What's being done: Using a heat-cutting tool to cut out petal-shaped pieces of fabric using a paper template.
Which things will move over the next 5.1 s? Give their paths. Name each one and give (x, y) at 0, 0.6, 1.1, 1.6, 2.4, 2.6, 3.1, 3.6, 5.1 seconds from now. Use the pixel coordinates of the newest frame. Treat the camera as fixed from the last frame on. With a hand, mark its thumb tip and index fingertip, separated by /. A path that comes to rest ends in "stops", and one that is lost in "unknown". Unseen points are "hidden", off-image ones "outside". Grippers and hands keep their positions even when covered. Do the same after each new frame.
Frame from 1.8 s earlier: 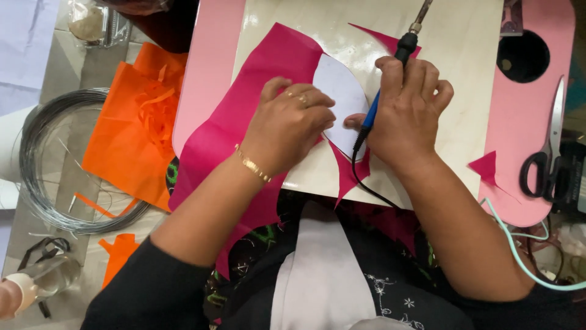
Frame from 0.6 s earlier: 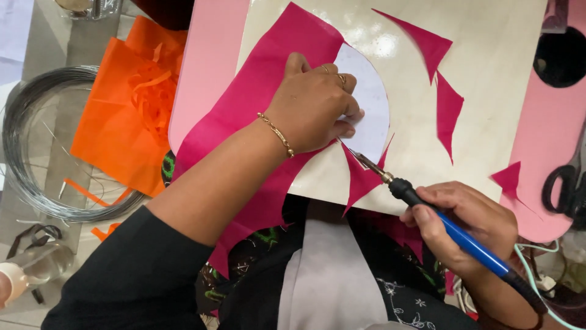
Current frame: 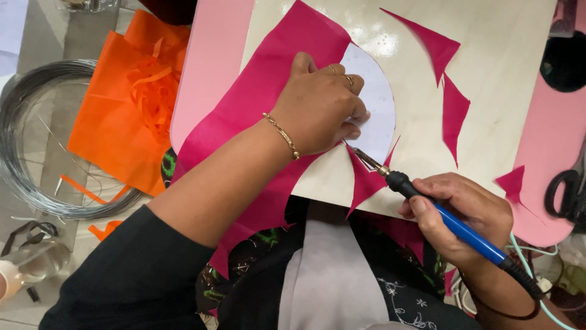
blue and black soldering iron: (428, 204) (431, 203) (433, 204) (439, 209) (548, 162) (585, 126) (581, 66) (568, 36) (559, 46)
white paper petal template: (366, 103) (366, 103) (366, 103) (366, 103) (366, 103) (366, 103) (366, 103) (366, 103) (368, 117)
left hand: (352, 127)/(350, 128) (353, 127)/(350, 128) (352, 127)/(351, 127) (352, 128)/(348, 129) (347, 124)/(350, 125) (334, 132)/(344, 111) (311, 141)/(308, 99) (312, 138)/(304, 97) (316, 119)/(315, 75)
right hand: (413, 196)/(415, 186) (414, 194)/(414, 183) (414, 194)/(415, 186) (420, 199)/(421, 192) (529, 153)/(553, 151) (559, 152)/(577, 111) (580, 84)/(573, 57) (561, 61)/(555, 30) (380, 121)/(403, 68)

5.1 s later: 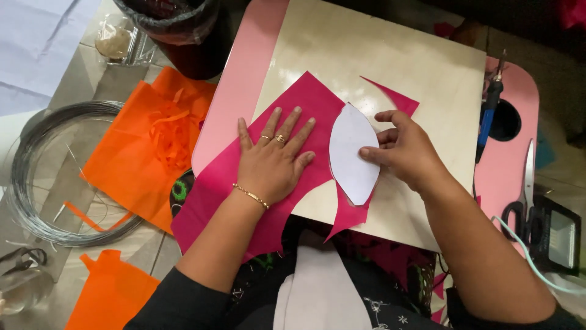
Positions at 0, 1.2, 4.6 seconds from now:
white paper petal template: (353, 154) (391, 242) (175, 187)
magenta fabric petal: hidden (370, 195) outside
left hand: (314, 153)/(313, 121) (357, 240)/(359, 227) (155, 180)/(140, 155)
right hand: (363, 156)/(378, 119) (425, 267)/(446, 242) (572, 51)/outside

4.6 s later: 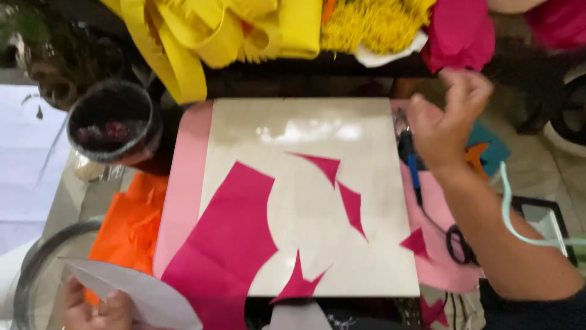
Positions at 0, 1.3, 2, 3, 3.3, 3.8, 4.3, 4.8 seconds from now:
white paper petal template: (137, 295) outside (266, 235) (365, 291) (362, 286) (280, 206) (272, 217) (289, 231)
large magenta fabric sheet: (224, 248) (224, 248) (249, 203) (262, 189) (268, 168) (266, 174) (266, 174) (265, 185)
long triangular magenta scrap: (325, 166) (294, 267) hidden hidden hidden hidden hidden hidden
forked magenta scrap: (299, 285) (301, 308) hidden hidden hidden hidden hidden hidden
small triangular magenta scrap: (416, 243) (416, 243) (409, 255) hidden hidden hidden hidden hidden
left hand: (115, 297)/(100, 276) outside (265, 207)/(262, 206) (284, 243)/(278, 209) (286, 215)/(277, 184) (270, 256)/(253, 224) (268, 259)/(241, 226) (273, 270)/(259, 244)
right hand: (420, 102)/(438, 81) outside/(295, 285) (374, 310)/(391, 266) (373, 282)/(381, 250) (371, 279)/(377, 251) (288, 199)/(287, 183) (274, 209)/(267, 196) (297, 243)/(294, 226)

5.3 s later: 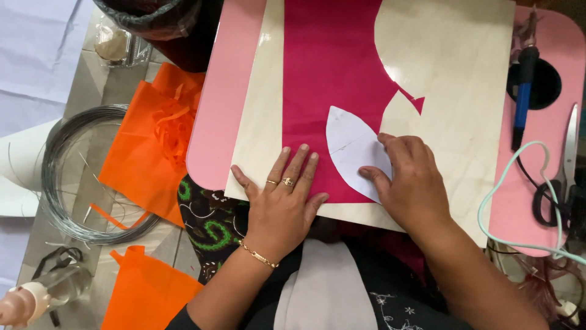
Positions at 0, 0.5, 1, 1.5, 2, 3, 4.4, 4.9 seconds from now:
white paper petal template: (357, 152) (366, 152) (459, 129) (393, 178) (464, 144) (354, 179) (346, 181) (372, 179)
large magenta fabric sheet: (331, 87) (331, 87) (323, 95) (317, 97) (336, 110) (356, 100) stops
left hand: (327, 193)/(317, 156) (314, 182)/(318, 155) (338, 185)/(343, 154) (350, 188)/(352, 145) (330, 180)/(320, 144) (302, 161)/(316, 136) (331, 171)/(336, 133) (355, 188)/(361, 150)
right hand: (364, 167)/(381, 140) (380, 155)/(391, 139) (438, 156)/(513, 127) (391, 206)/(407, 165) (489, 160)/(503, 138) (372, 172)/(373, 166) (371, 171)/(365, 167) (415, 170)/(409, 159)

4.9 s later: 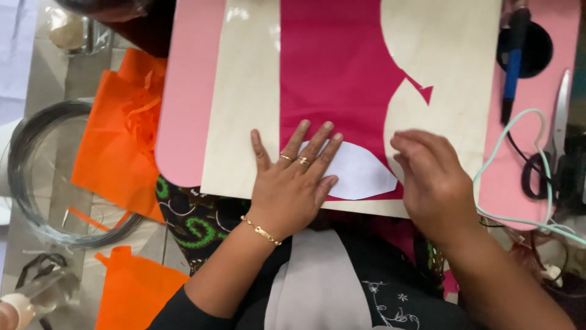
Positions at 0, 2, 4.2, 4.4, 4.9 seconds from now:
blue and black soldering iron: (516, 48) (516, 48) outside outside (434, 147)
left hand: (337, 176)/(342, 135) (361, 193)/(355, 159) (363, 196)/(356, 164) stops
right hand: (399, 154)/(392, 143) (573, 71)/(554, 49) outside outside (414, 137)/(405, 132)

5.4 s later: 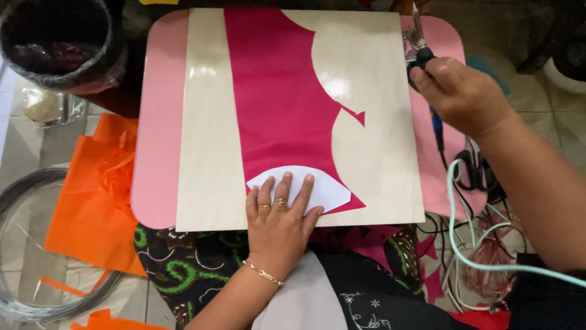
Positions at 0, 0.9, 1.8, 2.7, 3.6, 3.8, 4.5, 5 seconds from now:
blue and black soldering iron: (428, 82) (429, 63) (429, 63) (439, 65) (309, 143) (333, 118) (304, 148) (293, 154)
left hand: (323, 206)/(310, 178) (326, 206)/(314, 177) (325, 206)/(315, 179) (326, 205)/(314, 176) (323, 203)/(305, 176) (325, 205)/(304, 175) (328, 203)/(299, 174) (328, 205)/(299, 172)
right hand: (421, 78)/(417, 69) (502, 79)/(481, 53) (406, 106)/(408, 97) (431, 68)/(435, 66) (289, 134)/(312, 131) (306, 115)/(324, 102) (290, 159)/(294, 146) (278, 168)/(287, 158)

